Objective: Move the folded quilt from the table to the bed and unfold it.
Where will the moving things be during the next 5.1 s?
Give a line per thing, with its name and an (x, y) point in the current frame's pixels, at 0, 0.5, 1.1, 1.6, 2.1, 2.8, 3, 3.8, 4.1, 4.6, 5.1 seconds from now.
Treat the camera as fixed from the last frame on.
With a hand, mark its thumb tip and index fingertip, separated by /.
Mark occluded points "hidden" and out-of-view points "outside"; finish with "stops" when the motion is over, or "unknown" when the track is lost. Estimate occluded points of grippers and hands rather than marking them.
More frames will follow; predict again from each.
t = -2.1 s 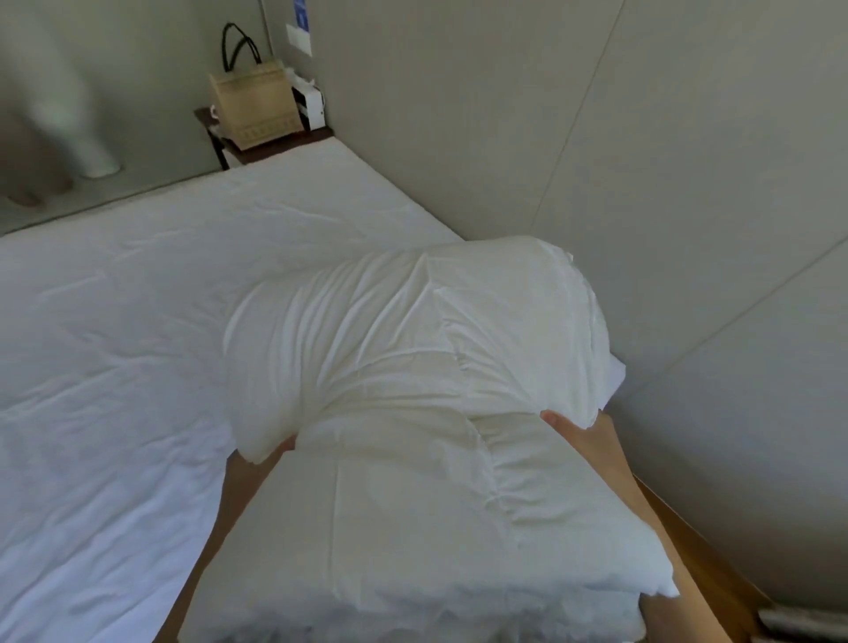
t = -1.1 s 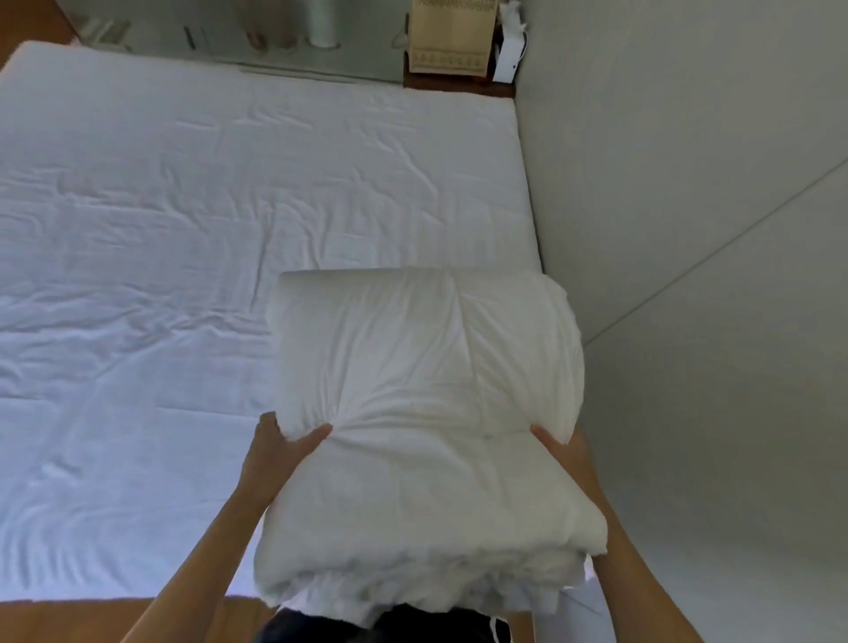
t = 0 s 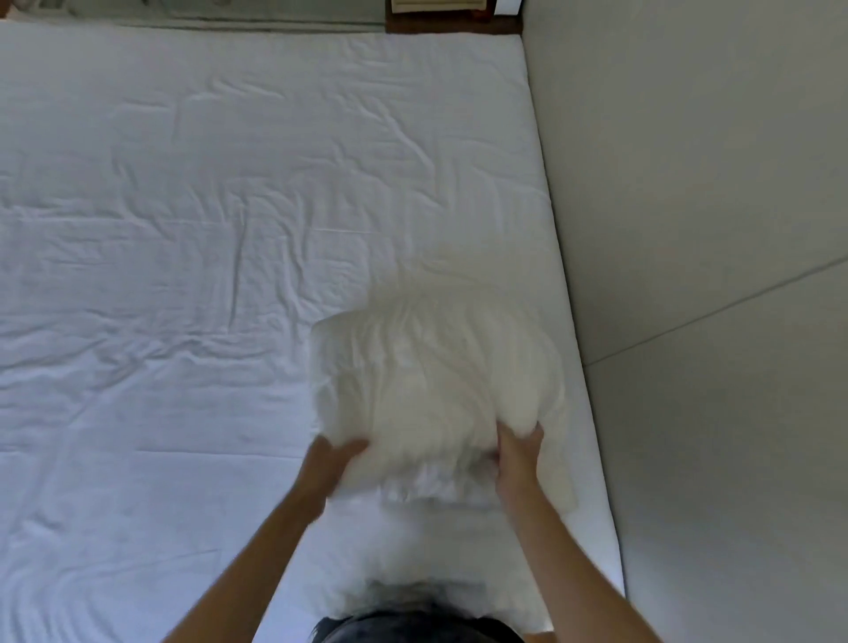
white quilt: (435, 431) (419, 364) (421, 383) (418, 389) (404, 401) (312, 414) (271, 411) (294, 390) (294, 390) (324, 364) (325, 383)
left hand: (368, 442)/(357, 432) (348, 274)/(335, 256) (438, 509)/(426, 467) (516, 480)/(471, 429) (450, 485)/(442, 464) (48, 513)/(48, 504) outside (201, 533)/(208, 501) (340, 534)/(344, 502) (393, 507)/(395, 477) (397, 445)/(390, 435)
right hand: (487, 410)/(519, 406) (476, 271)/(487, 249) (497, 492)/(543, 473) (470, 531)/(478, 501) (484, 422)/(514, 409) (87, 420)/(132, 356) outside (345, 505)/(365, 482) (455, 495)/(492, 481) (462, 475)/(491, 475) (371, 544)/(391, 509)

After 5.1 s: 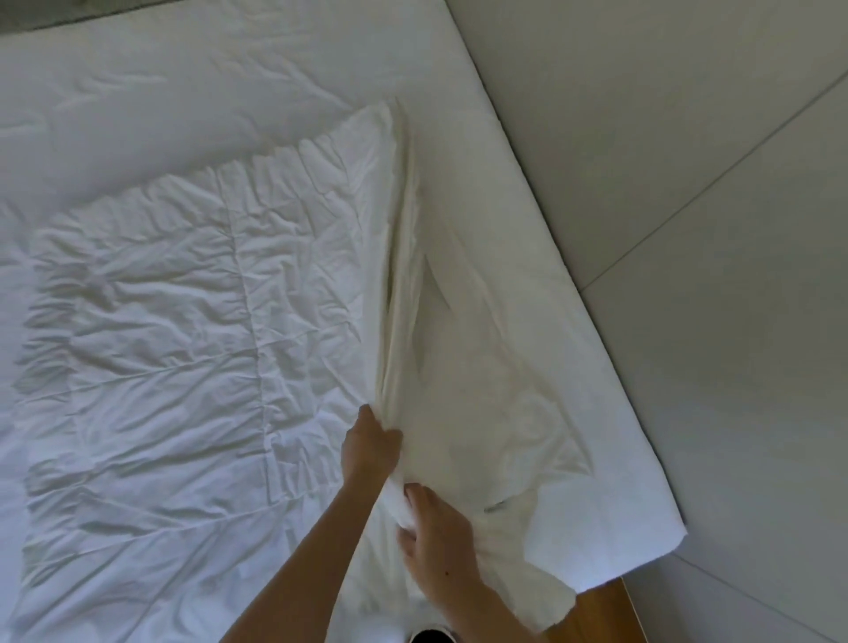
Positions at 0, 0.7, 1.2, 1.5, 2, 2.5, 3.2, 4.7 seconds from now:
white quilt: (292, 384) (273, 398) (235, 421) (218, 431) (49, 500) (4, 513) (31, 453) (31, 453)
left hand: (390, 432)/(379, 423) (130, 592)/(136, 560) outside outside outside outside outside outside
right hand: (389, 554)/(401, 507) (180, 397)/(231, 392) outside/(27, 438) outside outside outside outside outside

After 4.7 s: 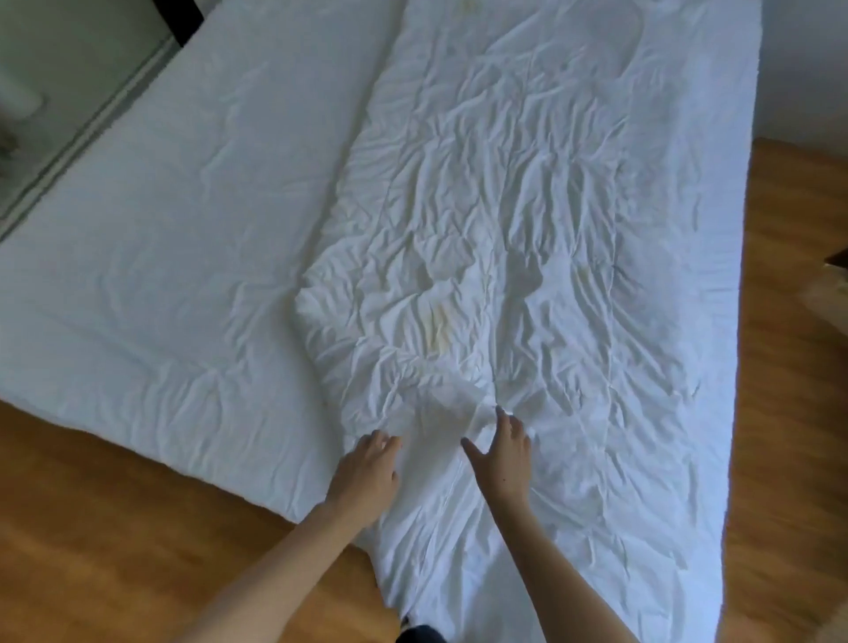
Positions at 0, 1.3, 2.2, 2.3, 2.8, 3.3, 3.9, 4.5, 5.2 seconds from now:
white quilt: (504, 265) (504, 265) (504, 265) (506, 340) (534, 351) (527, 345) (463, 336) (268, 327) (22, 200)
left hand: (387, 465)/(396, 440) (89, 526)/(144, 503) (551, 624)/(563, 582) (559, 617)/(568, 575) (577, 590)/(537, 553) (540, 566)/(536, 561) (495, 575)/(469, 531) (100, 515)/(128, 492) outside
right hand: (464, 439)/(500, 409) (110, 548)/(162, 524) (596, 613)/(635, 632) (591, 612)/(605, 626) (521, 622)/outside (571, 555)/(594, 558) (495, 499)/(503, 511) (154, 413)/(202, 431) outside

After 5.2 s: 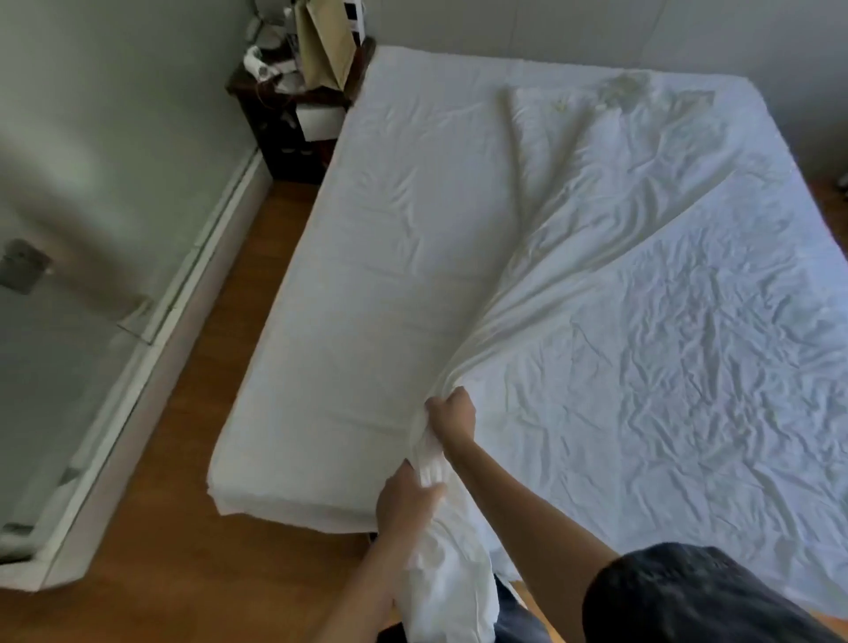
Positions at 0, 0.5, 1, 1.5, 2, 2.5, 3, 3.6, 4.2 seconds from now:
white quilt: (636, 312) (559, 314) (433, 291) (559, 329) (559, 329) (559, 329) (559, 329) (525, 301) (510, 276)
left hand: (443, 478)/(423, 470) (271, 421)/(272, 424) (38, 406)/(25, 399) (69, 400)/(82, 375) (106, 315)/(126, 303) (151, 198)/(168, 199) (278, 160)/(288, 166) (376, 157)/(392, 155) (380, 120)/(401, 124)
right hand: (434, 404)/(441, 403) (305, 350)/(310, 351) (83, 347)/(103, 341) (86, 372)/(126, 373) (150, 312)/(180, 321) (186, 231)/(204, 242) (360, 215)/(373, 229) (399, 185)/(420, 205) (329, 155)/(338, 169)

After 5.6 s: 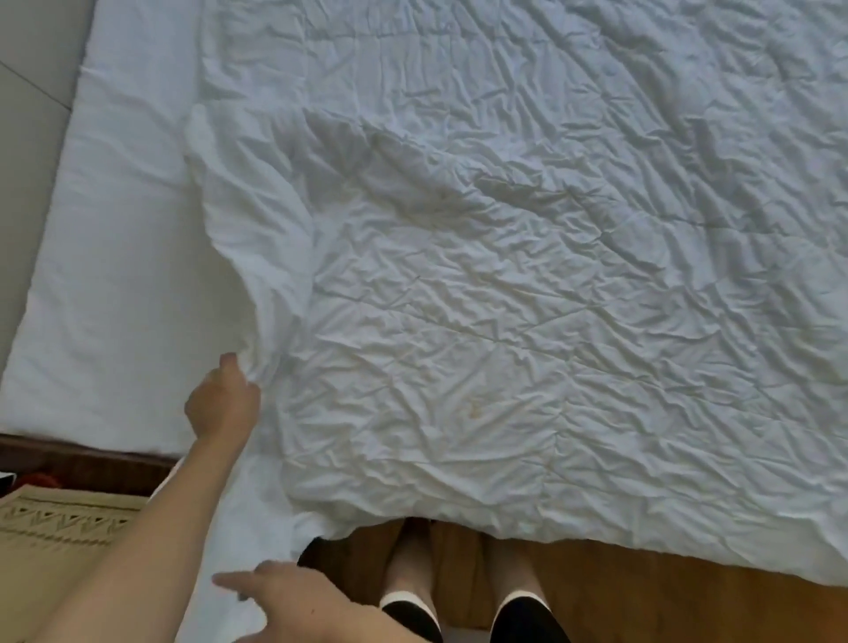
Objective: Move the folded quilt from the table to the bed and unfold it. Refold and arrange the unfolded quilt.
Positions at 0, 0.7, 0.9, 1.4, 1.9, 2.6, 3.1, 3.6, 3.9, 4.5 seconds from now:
white quilt: (530, 252) (596, 197) stops
left hand: (244, 387)/(229, 372) (339, 481)/(336, 440) (416, 546)/(418, 501) outside outside outside outside outside outside outside
right hand: (234, 596)/(241, 563) (513, 517)/(524, 485) (589, 598)/(591, 561) outside outside outside outside outside outside outside

